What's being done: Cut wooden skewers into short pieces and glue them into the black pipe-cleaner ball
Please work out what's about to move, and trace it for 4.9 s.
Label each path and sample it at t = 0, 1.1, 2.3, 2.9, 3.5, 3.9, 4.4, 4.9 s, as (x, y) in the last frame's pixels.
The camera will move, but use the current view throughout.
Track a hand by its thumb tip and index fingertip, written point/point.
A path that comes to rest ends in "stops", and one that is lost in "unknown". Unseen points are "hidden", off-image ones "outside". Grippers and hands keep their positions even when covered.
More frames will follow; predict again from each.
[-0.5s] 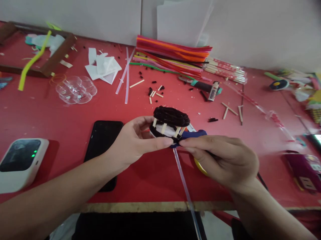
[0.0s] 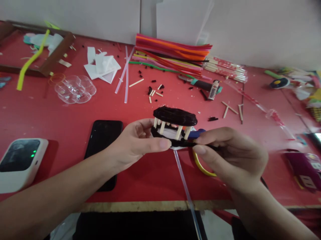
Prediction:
black pipe-cleaner frame with wooden posts: (174, 125) (174, 125) (180, 132) (180, 127) (169, 131) (165, 130) (168, 132) (173, 123)
black pipe-cleaner strand: (203, 144) (209, 142) hidden hidden (197, 153) (193, 148) (194, 151) (202, 136)
left hand: (174, 144)/(171, 128) (175, 147)/(170, 125) (173, 153)/(175, 132) (171, 139)/(172, 118) (174, 157)/(156, 100) (172, 156)/(151, 97) (173, 158)/(154, 98) (174, 147)/(156, 98)
right hand: (193, 147)/(196, 144) (192, 141)/(193, 138) (192, 149)/(186, 148) (192, 142)/(184, 143) (182, 150)/(179, 151) (183, 147)/(183, 150) (183, 147)/(189, 155) (190, 134)/(193, 133)

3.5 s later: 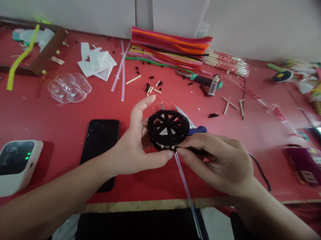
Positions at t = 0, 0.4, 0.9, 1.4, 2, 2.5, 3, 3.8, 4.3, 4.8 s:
black pipe-cleaner frame with wooden posts: (168, 130) (164, 129) (167, 131) (171, 122) (168, 117) (173, 123) (195, 110) (193, 109) (170, 118) (168, 118)
black pipe-cleaner strand: (197, 152) (193, 147) (194, 150) (202, 134) (195, 136) hidden hidden hidden (198, 137) (199, 134)
left hand: (173, 157)/(154, 97) (171, 156)/(148, 94) (172, 158)/(151, 95) (173, 147)/(153, 95) (173, 144)/(149, 100) (176, 148)/(158, 103) (151, 112)/(147, 109) (157, 118)/(158, 114) (176, 144)/(166, 115) (173, 140)/(167, 119)
right hand: (182, 149)/(178, 150) (183, 146)/(182, 149) (182, 146)/(189, 155) (190, 132)/(193, 131) (182, 136)/(182, 128) (187, 139)/(180, 129) (212, 123)/(206, 120) (190, 128)/(189, 120) (187, 136)/(181, 129) (193, 133)/(191, 128)

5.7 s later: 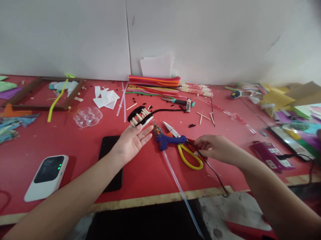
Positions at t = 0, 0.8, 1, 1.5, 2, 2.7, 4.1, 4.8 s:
black pipe-cleaner frame with wooden posts: (140, 117) (140, 121) (144, 123) (149, 126) (150, 126) (149, 126) (145, 126) (145, 126)
scissors with yellow and red handles: (185, 147) (214, 141) (203, 159) (198, 153) (199, 151) (198, 158) (190, 168) (188, 168)
black pipe-cleaner strand: (167, 110) (171, 102) (176, 109) (182, 120) (181, 127) (187, 127) (167, 131) (167, 131)
left hand: (142, 124)/(142, 121) (146, 132)/(147, 123) (149, 136)/(147, 128) (154, 141)/(151, 129) (156, 142)/(150, 128) (154, 140)/(149, 128) (153, 139)/(147, 126) (152, 138)/(146, 126)
right hand: (195, 149)/(194, 148) (208, 147)/(222, 148) (199, 168)/(213, 163) (201, 159)/(204, 150) (204, 156)/(209, 145) (192, 166)/(210, 164) (181, 178)/(198, 184) (180, 177)/(196, 183)

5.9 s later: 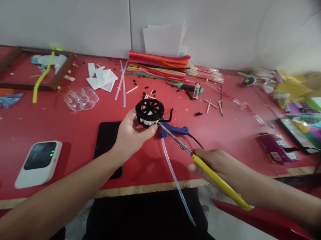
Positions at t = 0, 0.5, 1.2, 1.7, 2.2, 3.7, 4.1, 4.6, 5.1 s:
black pipe-cleaner frame with wooden posts: (149, 113) (147, 110) (162, 118) (160, 118) (159, 118) (120, 102) (142, 105) (140, 104) (147, 104)
blue hot glue gun: (166, 130) (166, 130) (166, 130) (166, 130) (166, 130) (166, 130) (163, 127) (207, 89) (199, 125)
scissors with yellow and red handles: (198, 160) (209, 143) (201, 118) stops
black pipe-cleaner strand: (170, 118) (145, 150) stops
left hand: (157, 125)/(149, 114) (156, 122)/(151, 110) (165, 133)/(159, 119) (164, 134)/(160, 116) (163, 134)/(158, 116) (113, 108)/(130, 107) (136, 107)/(143, 103) (127, 103)/(145, 104) (136, 101)/(145, 101)
right hand: (185, 169)/(202, 174) (196, 148)/(214, 157) (193, 133)/(188, 130) (171, 134)/(166, 127) (172, 131)/(167, 132) (158, 136)/(147, 135) (182, 134)/(173, 129) (192, 113)/(188, 106) (177, 131)/(174, 130)

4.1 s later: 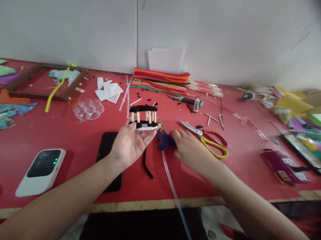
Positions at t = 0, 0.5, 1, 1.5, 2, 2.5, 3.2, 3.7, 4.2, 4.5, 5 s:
blue hot glue gun: (164, 139) (204, 108) (198, 139) (187, 149) (186, 148) (186, 150) (188, 150) (190, 152) stops
left hand: (138, 120)/(145, 116) (130, 116)/(147, 117) (139, 115)/(147, 114) (148, 125)/(141, 116) (150, 127)/(137, 114) (153, 133)/(134, 115) (150, 129)/(135, 114) (149, 130)/(139, 117) (146, 126)/(139, 117) (145, 125)/(139, 116) (140, 123)/(141, 117)
right hand: (182, 147)/(173, 141) (191, 127)/(187, 121) (177, 144)/(175, 142) (182, 151)/(179, 148) (182, 153)/(181, 149) (182, 154)/(181, 150) (184, 153)/(183, 152) (183, 151)/(183, 151) stops

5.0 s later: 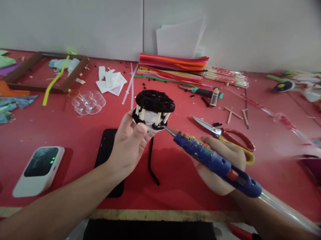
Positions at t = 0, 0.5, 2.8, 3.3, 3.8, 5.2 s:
left hand: (143, 122)/(146, 113) (137, 115)/(145, 127) (133, 108)/(154, 114) (134, 107)/(154, 112) (130, 109)/(152, 110) (131, 105)/(150, 104)

